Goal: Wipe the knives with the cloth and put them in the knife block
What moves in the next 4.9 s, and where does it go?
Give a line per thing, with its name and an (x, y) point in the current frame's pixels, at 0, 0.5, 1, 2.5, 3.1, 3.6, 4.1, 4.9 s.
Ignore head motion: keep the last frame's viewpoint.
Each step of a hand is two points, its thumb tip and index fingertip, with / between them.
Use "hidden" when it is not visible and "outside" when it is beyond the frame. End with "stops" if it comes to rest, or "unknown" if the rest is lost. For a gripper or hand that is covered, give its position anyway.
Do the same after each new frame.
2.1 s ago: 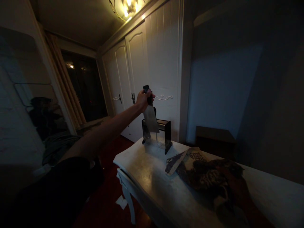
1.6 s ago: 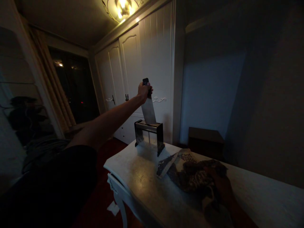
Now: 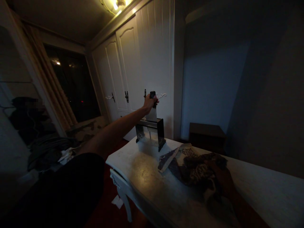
black-handled cleaver: (152, 113) (153, 126) stops
black-handled honing steel: (149, 123) (149, 123) (149, 123) hidden (147, 114) (144, 99) (142, 89) (184, 127)
left hand: (155, 97)/(155, 97) (158, 111)/(156, 110) (157, 113)/(156, 113) unknown
right hand: (205, 162)/(206, 162) (204, 162)/(206, 161) (204, 162)/(206, 163) (204, 163)/(207, 163) (205, 161)/(206, 163) (205, 160)/(206, 162) (204, 162)/(207, 163) (210, 156)/(208, 160)

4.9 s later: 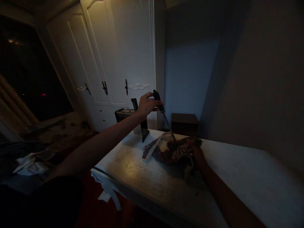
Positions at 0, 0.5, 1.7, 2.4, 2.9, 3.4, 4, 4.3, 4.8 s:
black-handled honing steel: (165, 117) (177, 127) (194, 139) (191, 143) (186, 140) (183, 141) (186, 141) (187, 141) (189, 140)
patterned cloth: (174, 152) (181, 149) (184, 153) (190, 151) (197, 152) (199, 153) (194, 153) (187, 154) (186, 155)
left hand: (164, 102)/(158, 97) (167, 125)/(161, 125) (182, 149)/(184, 144) (177, 148)/(179, 144) (173, 141)/(174, 139) (170, 140)/(170, 142) (173, 142)/(173, 143) (178, 147)/(179, 148) (177, 144)/(179, 147)
right hand: (187, 140)/(185, 144) (199, 138)/(189, 138) (195, 141)/(196, 138) (205, 139)/(206, 137) (215, 138)/(214, 139) (225, 140)/(221, 140) (208, 139)/(207, 141) (191, 144)/(192, 145) (187, 147)/(188, 143)

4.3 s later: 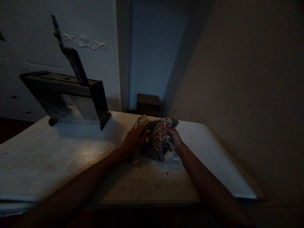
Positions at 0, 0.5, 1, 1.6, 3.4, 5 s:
black-handled honing steel: (158, 124) (161, 123) (162, 123) (165, 123) (174, 130) (176, 135)
patterned cloth: (158, 137) (157, 139) (158, 140) (157, 142) (158, 146) (159, 146)
right hand: (162, 126)/(162, 127) (159, 131)/(159, 125) (158, 131)/(158, 129) (158, 133)/(158, 129) (160, 136)/(157, 132) (162, 133)/(163, 135)

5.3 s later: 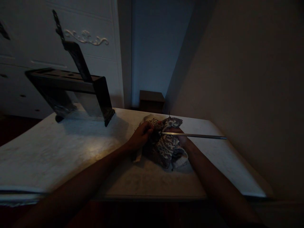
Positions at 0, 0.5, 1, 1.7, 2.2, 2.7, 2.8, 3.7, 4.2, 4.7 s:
black-handled honing steel: (182, 134) (178, 133) (171, 123) (167, 121) (161, 119) (164, 120) (166, 119) (171, 123) (169, 122) (167, 122)
patterned cloth: (163, 144) (163, 143) (162, 142) (163, 139) (167, 134) (169, 133) (167, 135) (159, 144) (162, 142) (165, 137)
left hand: (153, 131)/(153, 130) (151, 130)/(150, 129) (148, 126)/(148, 123) (147, 125)/(147, 125) (142, 123)/(144, 121) (149, 123)/(149, 128) (152, 124)/(151, 130) (155, 126)/(152, 129) (150, 133)/(153, 132) (150, 131)/(153, 126)
right hand: (166, 131)/(164, 130) (165, 130)/(163, 128) (164, 127)/(163, 127) (170, 124)/(167, 121) (182, 117)/(181, 112) (184, 116)/(183, 113) (180, 118)/(178, 112) (168, 127)/(167, 117) (167, 124)/(168, 118) (174, 118)/(174, 115)

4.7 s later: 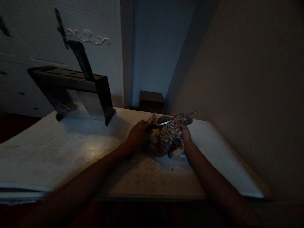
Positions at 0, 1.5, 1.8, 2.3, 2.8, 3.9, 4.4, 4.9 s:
black-handled honing steel: (168, 122) (154, 117) (156, 118) (164, 114) (168, 106) (180, 114) (178, 116) (179, 113)
left hand: (151, 131)/(153, 126) (139, 119)/(141, 116) (141, 121)/(142, 118) (149, 123)/(149, 123) (159, 127)/(159, 121) (161, 130)/(162, 124) (163, 142)/(171, 137) (161, 142)/(165, 126)
right hand: (175, 119)/(175, 116) (179, 118)/(182, 115) (180, 117)/(180, 118) (172, 121)/(172, 120) (168, 121)/(161, 124) (168, 126)/(166, 124) (170, 124)/(168, 123) (167, 126)/(165, 127)

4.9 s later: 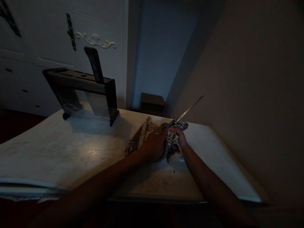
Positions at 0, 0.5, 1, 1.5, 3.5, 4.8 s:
black-handled honing steel: (181, 117) (184, 117) (182, 116) (181, 114) (175, 118) (170, 117)
left hand: (163, 144)/(168, 129) (162, 139)/(164, 126) (160, 136)/(165, 128) (160, 133)/(161, 125) (157, 122)/(156, 132) (160, 126)/(156, 133)
right hand: (170, 129)/(168, 130) (168, 129)/(164, 130) (166, 129)/(162, 126) (168, 127)/(163, 122) (171, 125)/(168, 126) (171, 128)/(168, 129)

